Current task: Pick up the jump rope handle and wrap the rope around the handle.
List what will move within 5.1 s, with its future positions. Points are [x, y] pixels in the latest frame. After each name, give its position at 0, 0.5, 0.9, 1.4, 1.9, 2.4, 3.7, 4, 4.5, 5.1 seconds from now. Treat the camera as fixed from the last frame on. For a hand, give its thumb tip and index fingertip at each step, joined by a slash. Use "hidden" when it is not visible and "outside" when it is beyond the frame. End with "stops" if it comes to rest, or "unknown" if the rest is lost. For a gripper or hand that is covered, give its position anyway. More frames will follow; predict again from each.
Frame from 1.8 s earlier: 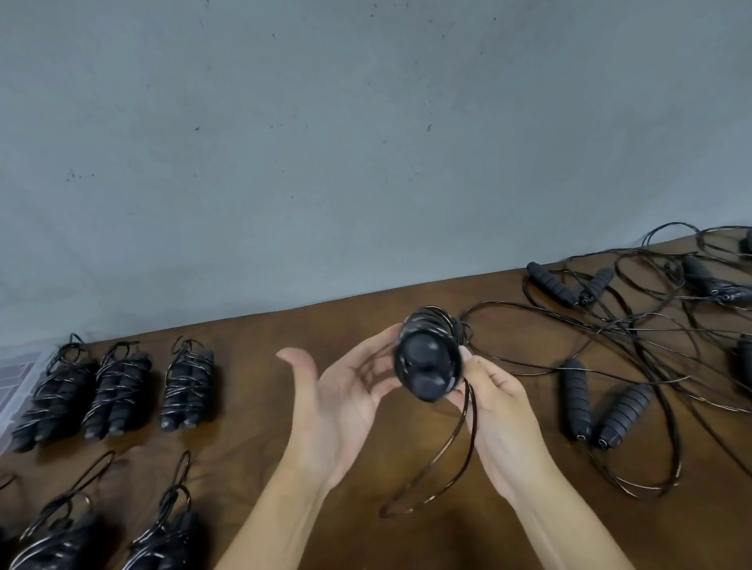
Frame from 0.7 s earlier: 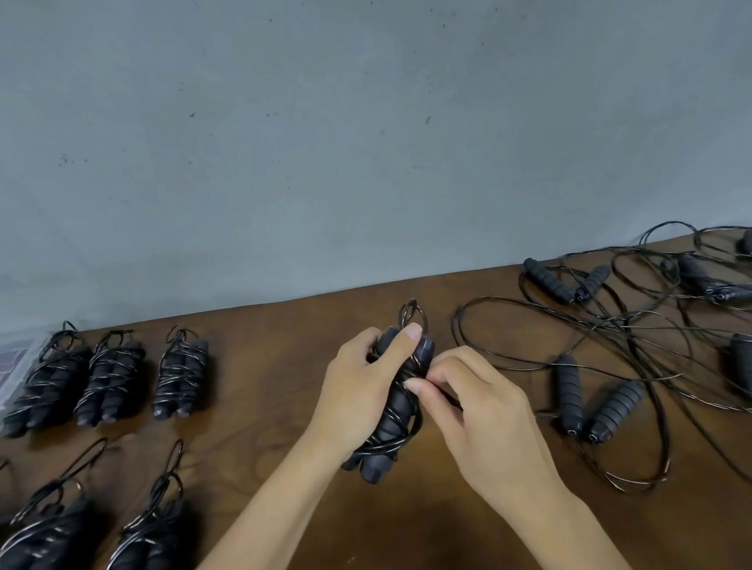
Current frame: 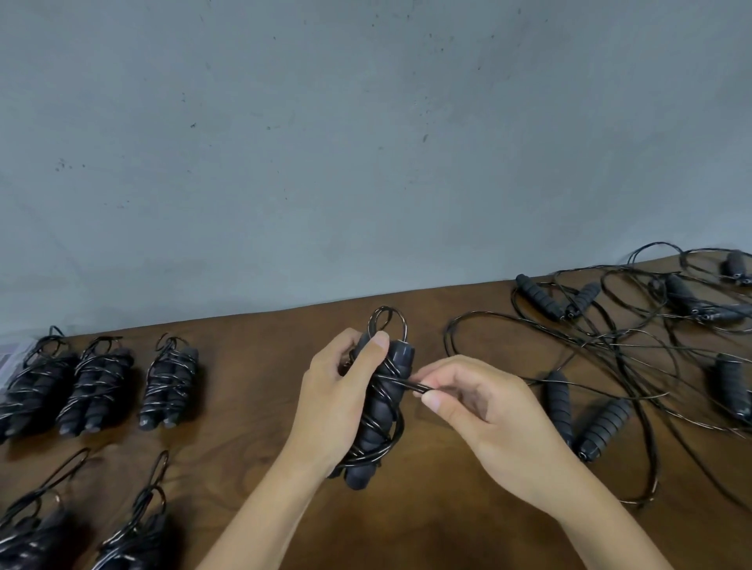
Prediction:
black jump rope with foam handles: [378, 405] [377, 411] [402, 457] [399, 466] [386, 440] [381, 424] [413, 393] [400, 406] [417, 437] [406, 404]
left hand: [384, 334]/[374, 371] [404, 345]/[387, 371] [458, 430]/[424, 425] [470, 439]/[440, 416] [418, 376]/[423, 388] [411, 362]/[400, 370] [440, 380]/[415, 371] [424, 383]/[405, 383] [413, 369]/[420, 384] [428, 380]/[412, 383]
right hand: [428, 395]/[414, 395] [431, 399]/[432, 408] [441, 397]/[463, 383] [420, 372]/[432, 361] [438, 367]/[389, 354] [427, 358]/[419, 366] [455, 356]/[445, 379] [457, 366]/[460, 354] [470, 369]/[481, 341] [449, 379]/[439, 346]

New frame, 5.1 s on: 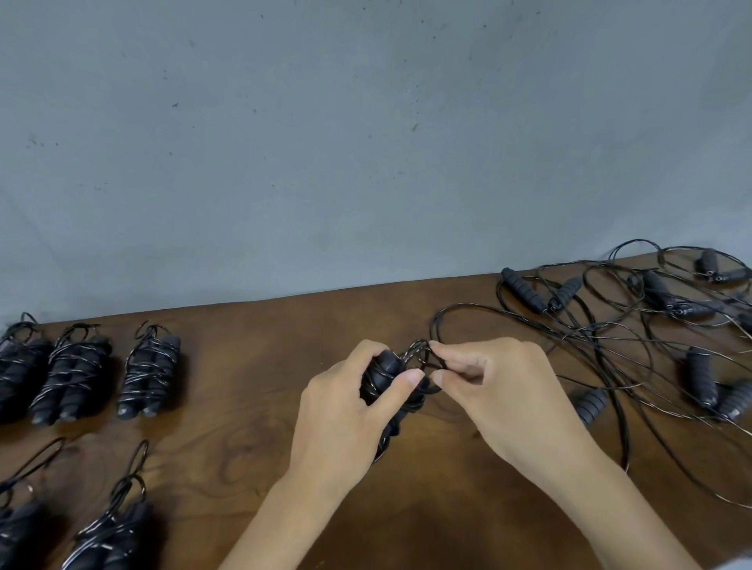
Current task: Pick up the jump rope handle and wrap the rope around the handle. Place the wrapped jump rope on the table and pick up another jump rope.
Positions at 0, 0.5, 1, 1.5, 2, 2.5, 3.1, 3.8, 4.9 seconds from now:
black jump rope with foam handles: [391, 391] [403, 396] [394, 402] [352, 425] [328, 412] [309, 418] [281, 430] [255, 408] [217, 373]
left hand: [413, 368]/[398, 371] [437, 391]/[409, 384] [427, 407]/[399, 396] [386, 412]/[362, 409] [364, 407]/[333, 399] [341, 405]/[309, 404] [294, 362]/[287, 387] [275, 348]/[260, 363] [287, 320]/[276, 321]
right hand: [434, 367]/[425, 335] [440, 380]/[422, 324] [433, 387]/[414, 379] [388, 391]/[382, 411] [352, 377]/[361, 388] [339, 365]/[346, 385] [360, 320]/[351, 346] [327, 347]/[311, 350] [373, 349]/[357, 356]

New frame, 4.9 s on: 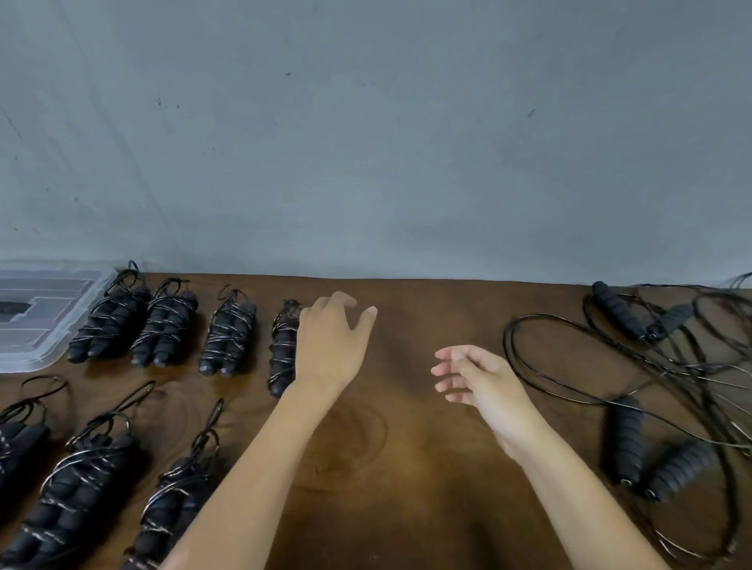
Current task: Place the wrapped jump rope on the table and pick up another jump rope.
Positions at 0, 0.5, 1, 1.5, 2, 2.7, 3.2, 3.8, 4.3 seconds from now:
black jump rope with foam handles: [652, 455] [652, 455] [653, 450] [668, 441] outside outside outside outside outside
left hand: [370, 307]/[356, 306] [564, 401]/[556, 400] [665, 449]/[631, 424] [665, 455]/[655, 425] outside outside outside outside outside
right hand: [456, 353]/[437, 357] [636, 423]/[612, 419] [697, 464]/[690, 443] [701, 438]/[710, 425] outside outside outside outside outside

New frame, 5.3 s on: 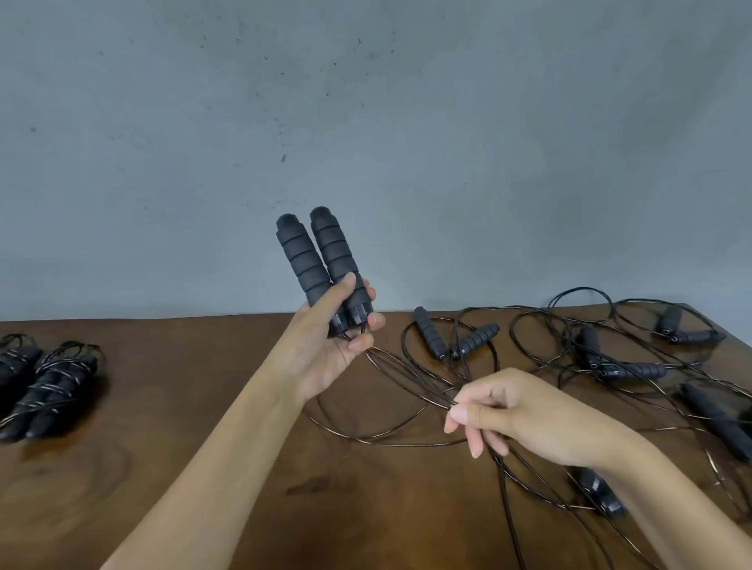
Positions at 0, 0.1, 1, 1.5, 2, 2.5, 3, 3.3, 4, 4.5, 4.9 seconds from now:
black jump rope with foam handles: [325, 270] [320, 271] [320, 289] [327, 301] [385, 326] [458, 368] [501, 396] [477, 347] [393, 335] [356, 336] [336, 348]
left hand: [362, 280]/[366, 288] [357, 277]/[364, 287] [355, 300]/[362, 304] [360, 314]/[369, 323] [406, 342]/[419, 360] [473, 383]/[476, 408] [502, 459]/[503, 447] [485, 410]/[487, 389] [419, 371]/[422, 375] [391, 355]/[389, 356] [366, 359]/[361, 370]
right hand: [450, 403]/[455, 442] [438, 418]/[442, 457] [469, 374]/[462, 417] [470, 402]/[483, 434] [475, 324]/[487, 331] [412, 314]/[427, 307] [414, 343]/[421, 339] [446, 334]/[466, 342] [434, 371]/[416, 398] [427, 412]/[439, 442] [393, 411]/[373, 381]

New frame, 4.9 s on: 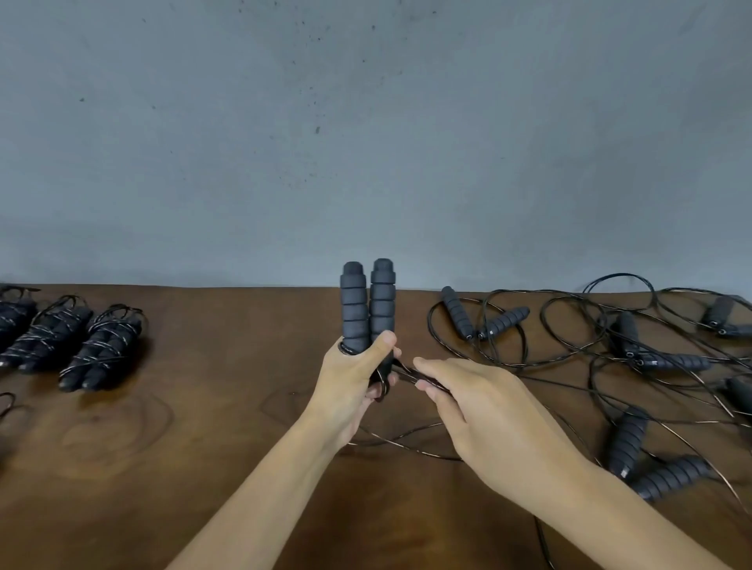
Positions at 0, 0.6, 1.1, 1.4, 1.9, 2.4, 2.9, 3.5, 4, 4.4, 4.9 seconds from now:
black jump rope with foam handles: [368, 319] [338, 357] [275, 371] [213, 385] [170, 312] [209, 325] [137, 304] [134, 328] [105, 307] [92, 291] [175, 338]
left hand: [397, 331]/[390, 343] [339, 344]/[362, 379] [275, 394]/[273, 397] [196, 412]/[189, 404] [154, 319]/[197, 342] [164, 333]/[197, 328] [152, 306]/[169, 311] [165, 329]/[166, 346] [137, 305]/[153, 311] [117, 288]/[137, 295] [201, 343]/[210, 342]
right hand: [423, 382]/[404, 352] [334, 326]/[339, 317] [254, 329]/[260, 328] [223, 336]/[215, 342] [195, 330]/[185, 355] [244, 340]/[239, 360] [204, 350]/[191, 373] [207, 315]/[201, 309] [188, 284]/[207, 296] [204, 304]/[226, 312] [181, 240]/[184, 246]

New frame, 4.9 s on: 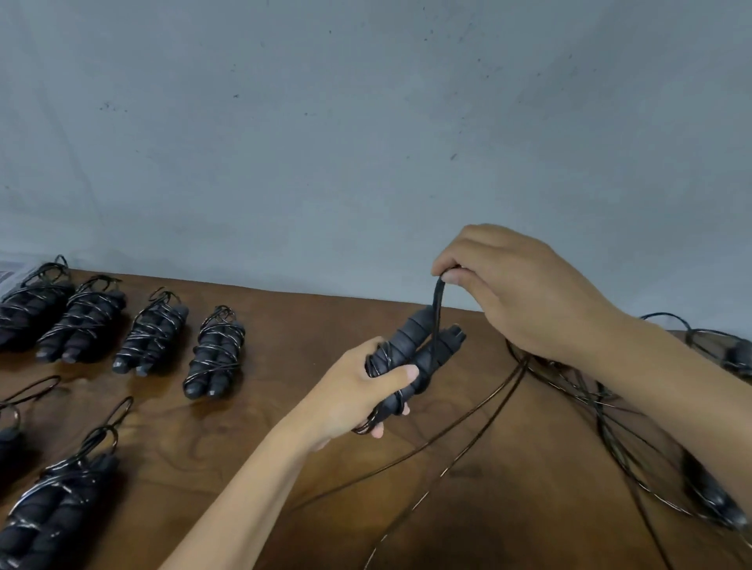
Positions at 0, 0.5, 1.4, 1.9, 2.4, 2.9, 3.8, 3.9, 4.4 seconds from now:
black jump rope with foam handles: [405, 362] [408, 357] [423, 369] [387, 338] [350, 325] [336, 312] [379, 332] [390, 340] [423, 357]
left hand: [414, 367]/[408, 364] [415, 352]/[407, 363] [425, 386]/[409, 380] [385, 341]/[393, 340] [354, 316]/[362, 327] [342, 306]/[340, 309] [381, 343]/[374, 324] [393, 354]/[389, 330] [415, 381]/[425, 339]
right hand: [452, 272]/[442, 276] [417, 265]/[404, 276] [402, 275]/[393, 277] [428, 329]/[432, 340] [406, 325]/[404, 338] [434, 314]/[432, 320] [436, 268]/[430, 271] [450, 260]/[436, 268] [459, 261]/[442, 273]

